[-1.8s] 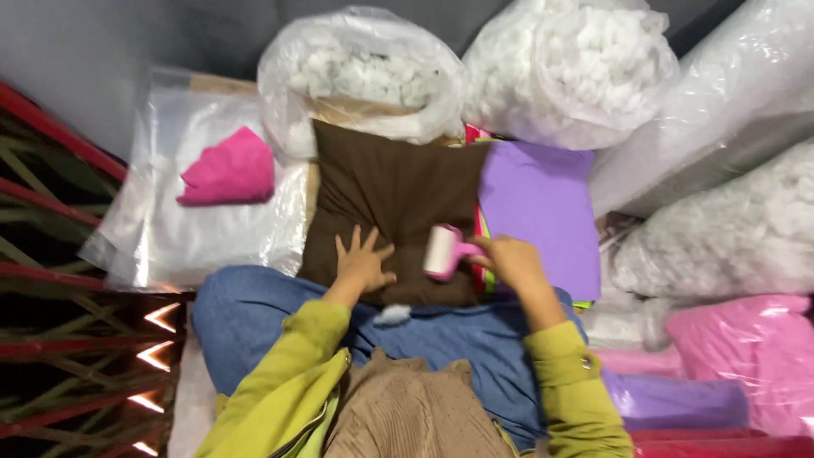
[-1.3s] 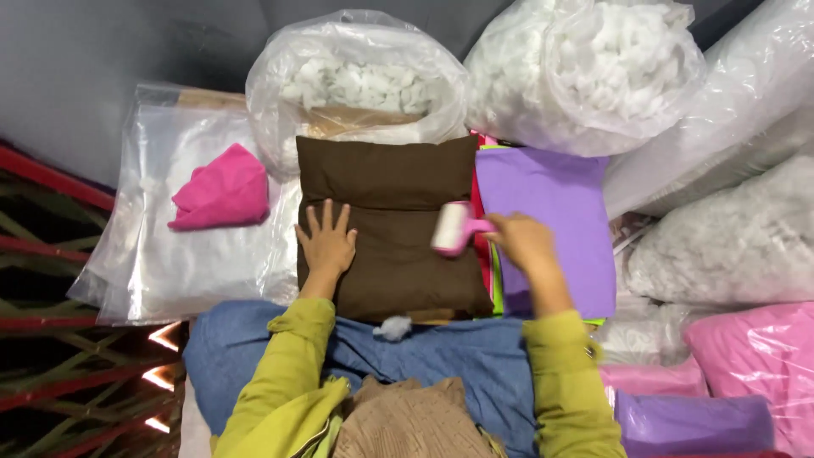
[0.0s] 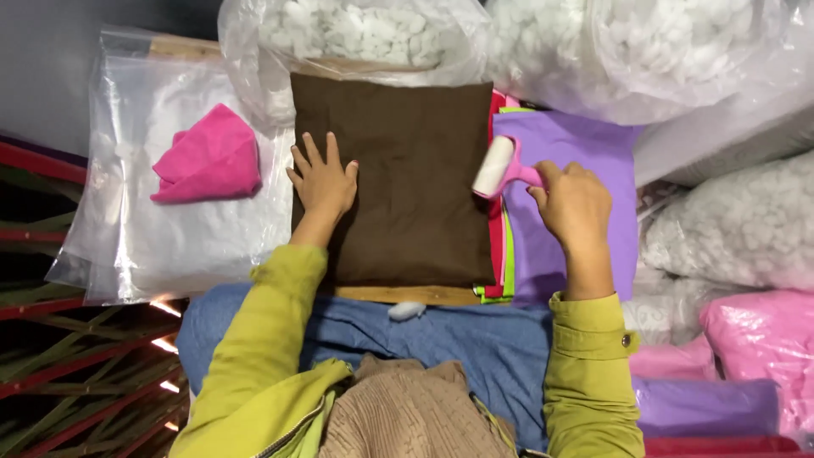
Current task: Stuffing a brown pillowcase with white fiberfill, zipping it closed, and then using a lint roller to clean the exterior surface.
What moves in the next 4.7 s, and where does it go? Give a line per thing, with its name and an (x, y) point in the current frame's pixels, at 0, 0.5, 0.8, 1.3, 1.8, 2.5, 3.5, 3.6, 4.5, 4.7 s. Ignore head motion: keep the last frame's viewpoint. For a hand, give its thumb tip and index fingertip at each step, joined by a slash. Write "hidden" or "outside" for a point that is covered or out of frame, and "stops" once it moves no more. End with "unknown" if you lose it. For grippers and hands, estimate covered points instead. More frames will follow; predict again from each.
pink lint roller: (507, 170) (465, 213) (517, 219) (468, 213) (421, 180) (451, 116) (489, 217) (509, 218) (435, 207) (478, 176)
left hand: (354, 164)/(330, 136) (369, 206)/(348, 175) (359, 207)/(337, 179) (369, 183)/(351, 152) (388, 190)/(381, 157) (381, 147)/(364, 112) (355, 214)/(336, 193) (361, 210)/(339, 184) (363, 187)/(345, 156) (342, 175)/(323, 149)
right hand: (534, 194)/(540, 173) (494, 226)/(496, 206) (541, 230)/(542, 211) (504, 227)/(501, 205) (459, 192)/(451, 171) (482, 145)/(482, 113) (521, 225)/(515, 208) (544, 229)/(538, 209) (471, 218)/(461, 194) (511, 189)/(506, 169)

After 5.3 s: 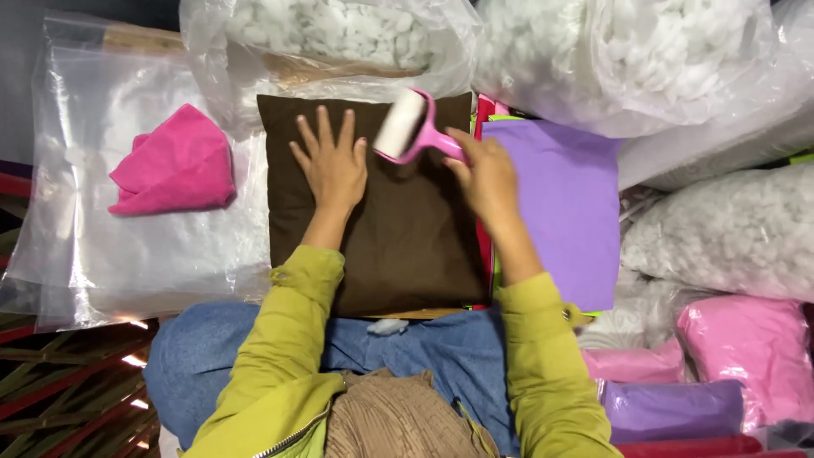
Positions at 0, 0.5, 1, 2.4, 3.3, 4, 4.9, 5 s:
pink lint roller: (418, 131) (439, 188) (493, 219) (401, 175) (458, 133) (415, 260) (465, 228) (470, 214)
left hand: (364, 142)/(351, 114) (352, 195)/(336, 165) (347, 220)/(322, 198) (351, 171)/(335, 139) (319, 131)/(296, 101) (362, 231)/(347, 202) (329, 216)/(305, 192) (332, 204)/(308, 174)
right hand: (447, 165)/(450, 133) (473, 205)/(472, 182) (518, 229)/(517, 210) (437, 197)/(432, 170) (488, 156)/(498, 135) (451, 265)/(446, 244) (501, 236)/(495, 217) (506, 228)/(500, 206)

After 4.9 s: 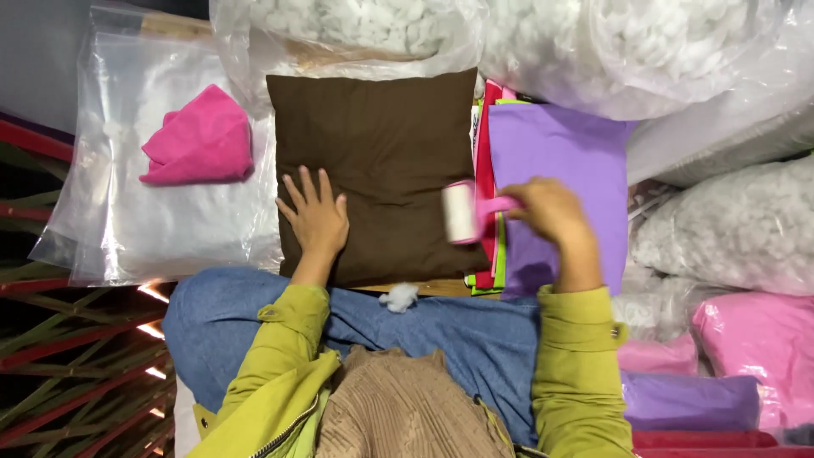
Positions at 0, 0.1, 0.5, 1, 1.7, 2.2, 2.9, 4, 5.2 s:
pink lint roller: (474, 209) (479, 193) (477, 136) (425, 99) (459, 202) (428, 247) (446, 162) (499, 100) (493, 210)
left hand: (344, 197)/(322, 173) (346, 184)/(325, 154) (339, 148)/(316, 116) (379, 117)/(364, 80) (365, 199)/(346, 167) (379, 224)/(362, 197) (363, 177)/(349, 143) (328, 105)/(303, 78) (349, 201)/(324, 172)
right hand: (510, 216)/(504, 198) (514, 206)/(509, 185) (514, 155)/(512, 133) (461, 127)/(461, 97) (498, 214)/(494, 194) (465, 250)/(456, 232) (483, 178)/(480, 154) (520, 132)/(530, 111) (532, 223)/(526, 202)

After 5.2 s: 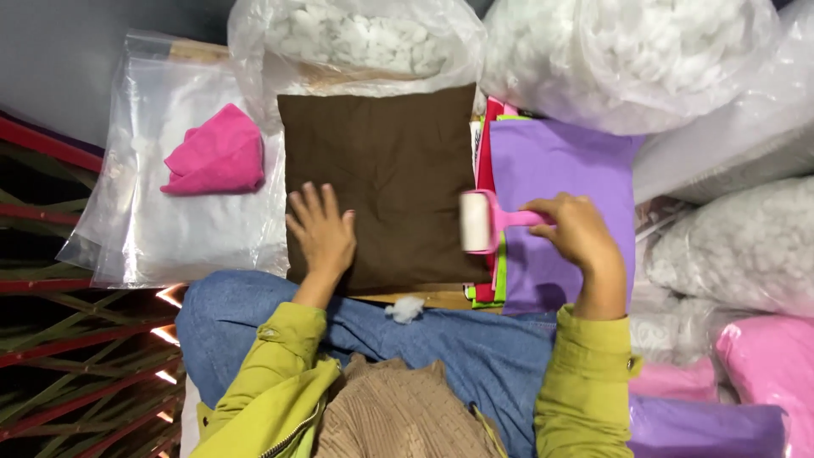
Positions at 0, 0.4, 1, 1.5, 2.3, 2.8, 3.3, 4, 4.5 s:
pink lint roller: (492, 220) (477, 172) (437, 132) (488, 118) (518, 226) (464, 197) (414, 143) (422, 148) (458, 238)
left hand: (352, 215)/(327, 188) (343, 179)/(323, 149) (359, 138)/(350, 114) (325, 127)/(299, 106) (358, 225)/(334, 203) (364, 202)/(339, 174) (363, 146)/(348, 116) (367, 161)/(350, 130) (378, 228)/(362, 200)
right hand: (531, 233)/(524, 212) (508, 192)/(509, 169) (466, 154)/(464, 134) (511, 155)/(522, 130) (550, 236)/(546, 217) (500, 211)/(499, 189) (448, 164)/(447, 141) (459, 174)/(460, 148) (496, 243)/(486, 225)

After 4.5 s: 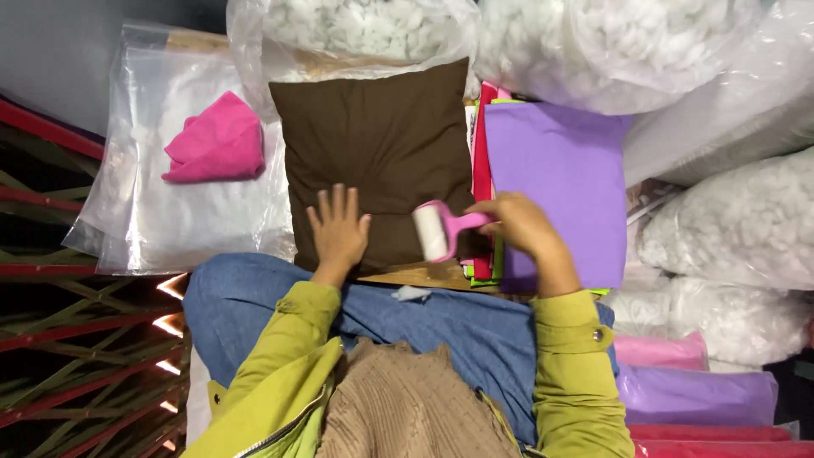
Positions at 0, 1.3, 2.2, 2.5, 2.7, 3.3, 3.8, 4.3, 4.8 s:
brown pillow: (378, 172) (378, 172) (459, 87) (452, 131) (426, 173) (378, 170) stops
pink lint roller: (446, 226) (494, 86) hidden hidden hidden (534, 139) (540, 141) (423, 149) (427, 248)
left hand: (368, 218)/(352, 190) (349, 107)/(329, 84) (355, 153)/(312, 65) (347, 129)/(337, 110) (312, 117)/(323, 127) (365, 151)/(338, 116) (356, 156)/(338, 127) (347, 200)/(331, 176) (373, 220)/(359, 189)
right hand: (484, 231)/(474, 214) (515, 122)/(524, 100) (555, 172)/(659, 154) (574, 170)/(596, 159) (541, 140)/(553, 134) (399, 155)/(416, 127) (499, 153)/(527, 143) (446, 180)/(456, 163) (458, 255)/(450, 239)

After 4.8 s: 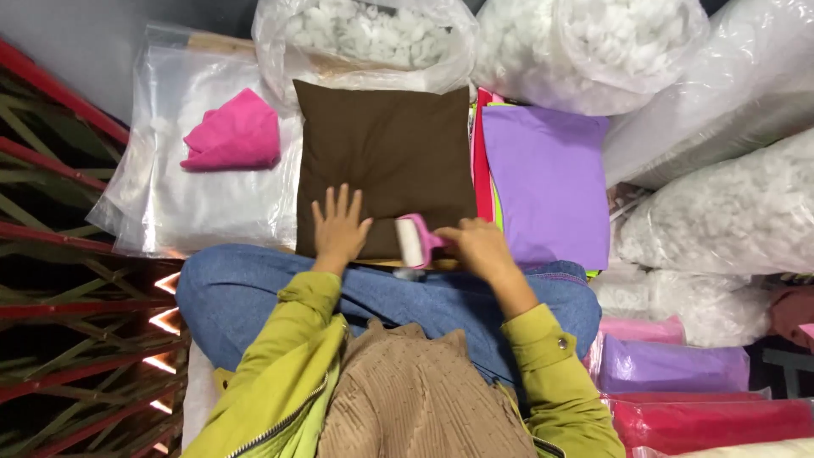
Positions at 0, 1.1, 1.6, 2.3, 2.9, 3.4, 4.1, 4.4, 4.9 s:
pink lint roller: (421, 240) (439, 141) (399, 110) (477, 194) (424, 190) (450, 143) (389, 98) (417, 118) (419, 204)
left hand: (370, 221)/(356, 194) (351, 141)/(332, 115) (357, 135)/(345, 112) (355, 192)/(334, 167) (361, 190)/(342, 163) (328, 162)/(308, 140) (352, 134)/(339, 110) (345, 149)/(325, 122) (371, 218)/(354, 193)
right hand: (449, 251)/(441, 237) (465, 158)/(465, 145) (430, 133)/(426, 116) (501, 211)/(499, 196) (448, 206)/(444, 190) (479, 159)/(479, 146) (427, 120)/(426, 103) (448, 142)/(450, 125) (445, 217)/(440, 201)

